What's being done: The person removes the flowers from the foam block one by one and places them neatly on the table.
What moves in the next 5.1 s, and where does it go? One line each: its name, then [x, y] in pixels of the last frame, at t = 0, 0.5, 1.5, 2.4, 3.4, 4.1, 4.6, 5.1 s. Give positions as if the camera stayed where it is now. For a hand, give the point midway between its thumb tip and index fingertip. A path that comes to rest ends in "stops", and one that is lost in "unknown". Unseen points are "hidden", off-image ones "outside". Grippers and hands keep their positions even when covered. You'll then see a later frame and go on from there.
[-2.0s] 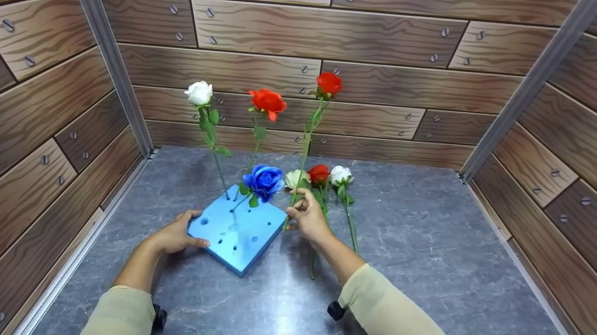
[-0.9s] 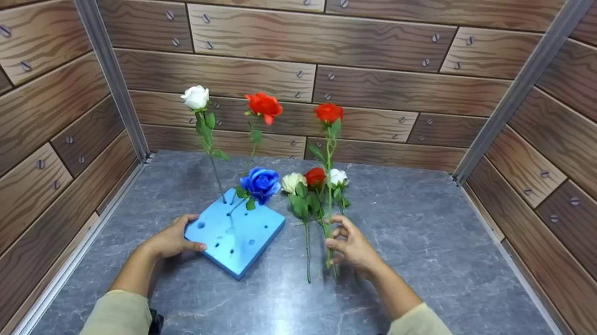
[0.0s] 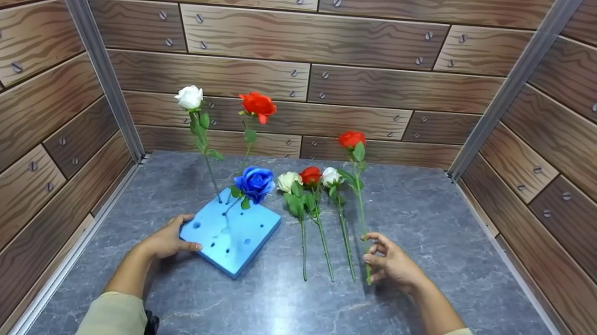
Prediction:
small red rose with long stem: [360, 202] [374, 219] [367, 226] stops
right hand: [369, 250] [384, 258] [381, 262] [369, 246] [296, 212] [257, 210] [244, 209] [237, 212]

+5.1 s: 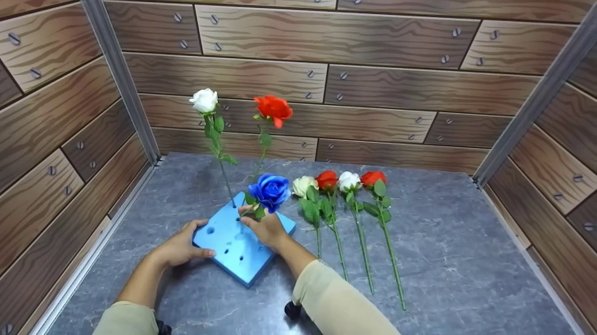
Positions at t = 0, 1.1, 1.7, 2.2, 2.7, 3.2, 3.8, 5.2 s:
blue rose: [257, 204] [260, 206] [265, 206] [271, 191] [266, 184] [289, 187] [307, 195] [398, 216]
right hand: [251, 218] [249, 220] [253, 218] [259, 213] [264, 212] [285, 218] [308, 225] [396, 241]

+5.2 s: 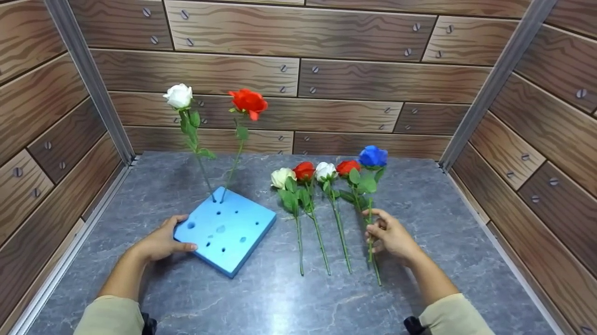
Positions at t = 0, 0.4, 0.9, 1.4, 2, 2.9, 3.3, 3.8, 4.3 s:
blue rose: [370, 199] [384, 201] [391, 210] [387, 219] stops
right hand: [370, 223] [385, 223] [394, 228] [395, 235] [394, 235] [398, 225] [383, 207] [347, 196] [310, 191]

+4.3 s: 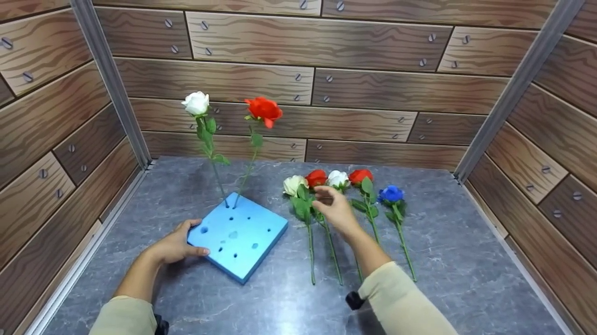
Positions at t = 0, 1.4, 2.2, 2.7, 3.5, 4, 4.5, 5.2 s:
large open red rose: [256, 152] [256, 152] [256, 152] [259, 169] [268, 165] [287, 157] [288, 157] [303, 160]
right hand: [322, 199] [257, 192] [252, 194] [247, 201] [251, 198] [263, 190] [267, 190] [288, 194]

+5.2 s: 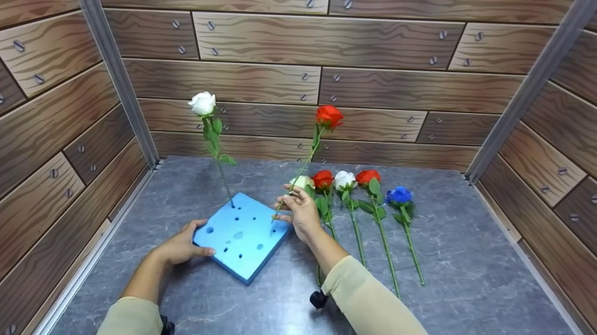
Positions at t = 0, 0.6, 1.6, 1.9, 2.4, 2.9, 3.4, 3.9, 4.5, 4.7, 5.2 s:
large open red rose: [309, 161] [317, 164] [337, 172] [343, 173] [357, 178] [372, 182] [388, 185] [406, 199] [421, 205] [427, 209] [434, 221]
right hand: [294, 194] [306, 200] [332, 211] [342, 215] [359, 222] [375, 225] [396, 227] [415, 236] [433, 242] [438, 245] [447, 251]

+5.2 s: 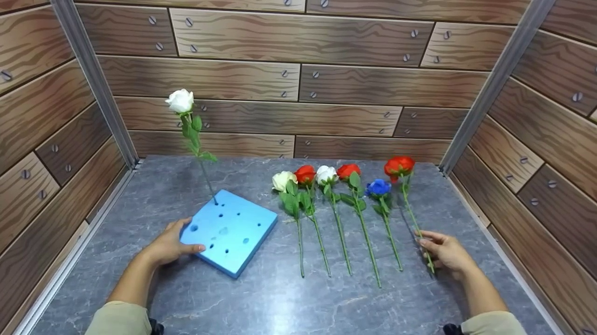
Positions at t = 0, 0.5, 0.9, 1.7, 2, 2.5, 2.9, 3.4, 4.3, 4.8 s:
right hand: [423, 238] [425, 244] [425, 247] [425, 244] [422, 237] [398, 221] [364, 215] [338, 216] [292, 204] [268, 204]

